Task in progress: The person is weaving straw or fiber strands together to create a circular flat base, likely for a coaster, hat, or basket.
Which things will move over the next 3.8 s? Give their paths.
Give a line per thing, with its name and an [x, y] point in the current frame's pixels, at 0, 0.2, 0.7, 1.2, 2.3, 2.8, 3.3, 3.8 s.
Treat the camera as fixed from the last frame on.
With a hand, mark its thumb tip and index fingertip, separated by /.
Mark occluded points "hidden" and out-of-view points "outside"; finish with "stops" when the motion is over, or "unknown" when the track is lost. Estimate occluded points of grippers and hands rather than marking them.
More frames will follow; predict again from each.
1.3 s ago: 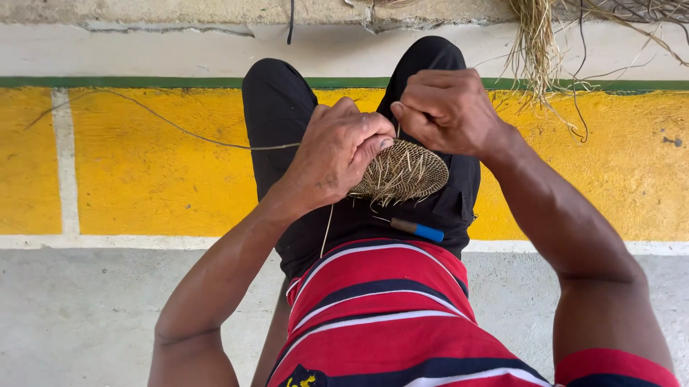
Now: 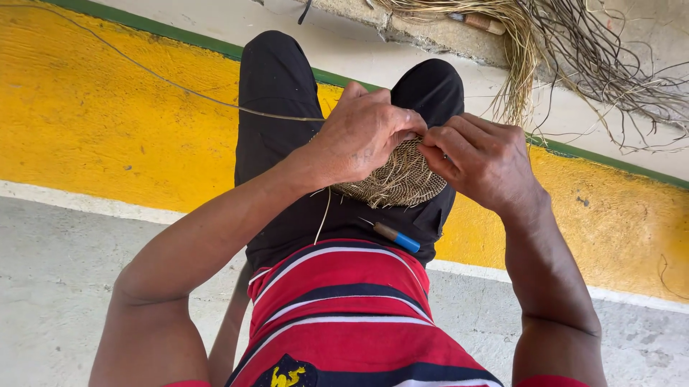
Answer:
round woven straw base with trailing strands: [385, 170] [384, 169] [388, 170] [387, 199] [387, 184] [381, 178] [379, 171] [380, 168]
left hand: [412, 140]/[423, 136] [409, 142]/[427, 133] [405, 143]/[425, 131] [390, 198]/[388, 185] [401, 177]/[407, 167] [406, 170]/[407, 159] [400, 154]/[430, 134] [399, 142]/[400, 130]
right hand: [421, 148]/[433, 143] [415, 143]/[437, 150] [416, 144]/[432, 151] [405, 193]/[401, 176] [420, 192]/[418, 188] [418, 157]/[418, 164] [419, 161]/[417, 151] [416, 153]/[413, 139]

